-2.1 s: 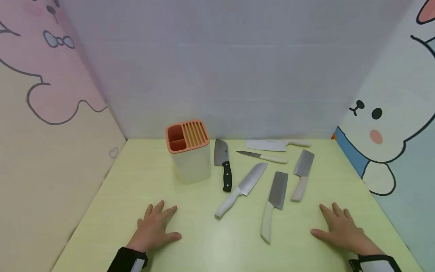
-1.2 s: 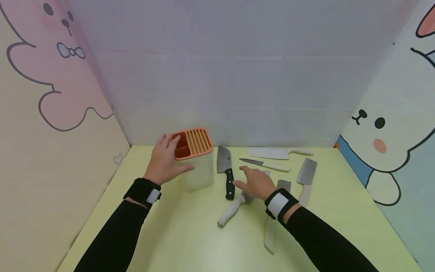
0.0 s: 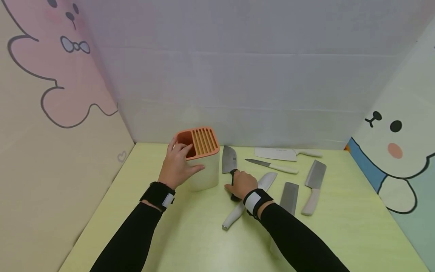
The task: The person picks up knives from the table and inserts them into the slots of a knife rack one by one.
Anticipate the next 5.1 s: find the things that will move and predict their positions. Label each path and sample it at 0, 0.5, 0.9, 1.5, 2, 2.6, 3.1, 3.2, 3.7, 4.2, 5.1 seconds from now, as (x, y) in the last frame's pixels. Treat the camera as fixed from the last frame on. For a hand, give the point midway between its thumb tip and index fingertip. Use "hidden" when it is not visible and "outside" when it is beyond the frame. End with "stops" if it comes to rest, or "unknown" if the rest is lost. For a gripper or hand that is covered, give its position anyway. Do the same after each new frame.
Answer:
black-handled knife: (232, 171) (232, 171) (232, 171) (233, 168) (234, 170) (235, 170) (237, 170) (238, 169) (239, 168) (238, 167) (248, 163)
right hand: (230, 184) (231, 183) (232, 181) (233, 174) (234, 176) (236, 175) (239, 175) (240, 174) (241, 172) (246, 175) (253, 163)

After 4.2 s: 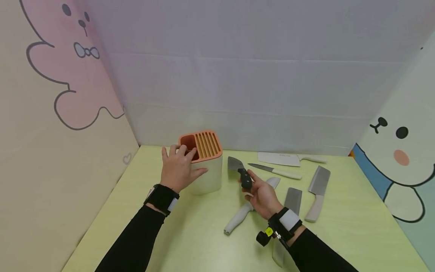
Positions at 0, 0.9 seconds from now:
black-handled knife: (241, 170) (251, 167)
right hand: (249, 178) (256, 166)

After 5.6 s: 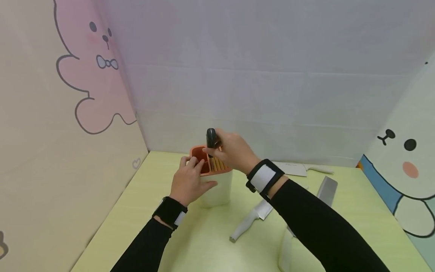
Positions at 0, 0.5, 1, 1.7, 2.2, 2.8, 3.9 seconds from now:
black-handled knife: (211, 145) (210, 149) (211, 155) (214, 159) stops
right hand: (208, 148) (207, 154) (205, 157) (209, 158) (208, 158) (227, 156) (272, 180)

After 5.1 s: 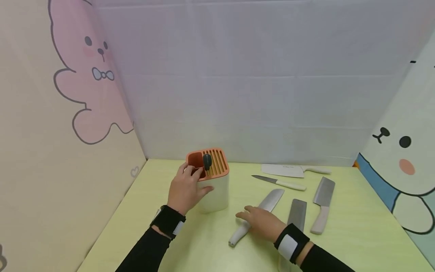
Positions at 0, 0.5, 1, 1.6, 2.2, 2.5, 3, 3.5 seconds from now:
white-handled santoku knife: (256, 215) (255, 217) (254, 218) (251, 216) (248, 211) (248, 204) (261, 174) (270, 150)
right hand: (243, 222) (243, 227) (242, 228) (241, 225) (239, 217) (242, 207) (258, 173) (270, 139)

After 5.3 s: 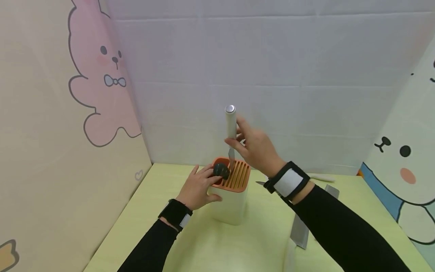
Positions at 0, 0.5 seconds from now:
right hand: (227, 131) (227, 145)

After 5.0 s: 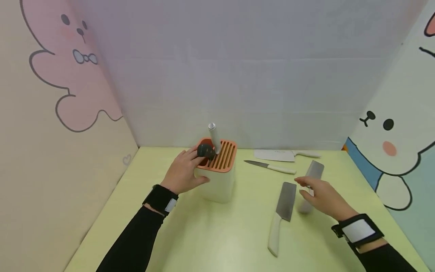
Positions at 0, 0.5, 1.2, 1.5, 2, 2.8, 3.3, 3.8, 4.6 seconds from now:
cream-handled rectangular cleaver: (280, 215) (280, 215) (282, 215) (281, 214) (278, 216) (273, 208) (271, 184) (283, 149) (243, 126)
right hand: (297, 185) (281, 216) (273, 222) (272, 222) (267, 221) (262, 210) (267, 181) (279, 143) (238, 116)

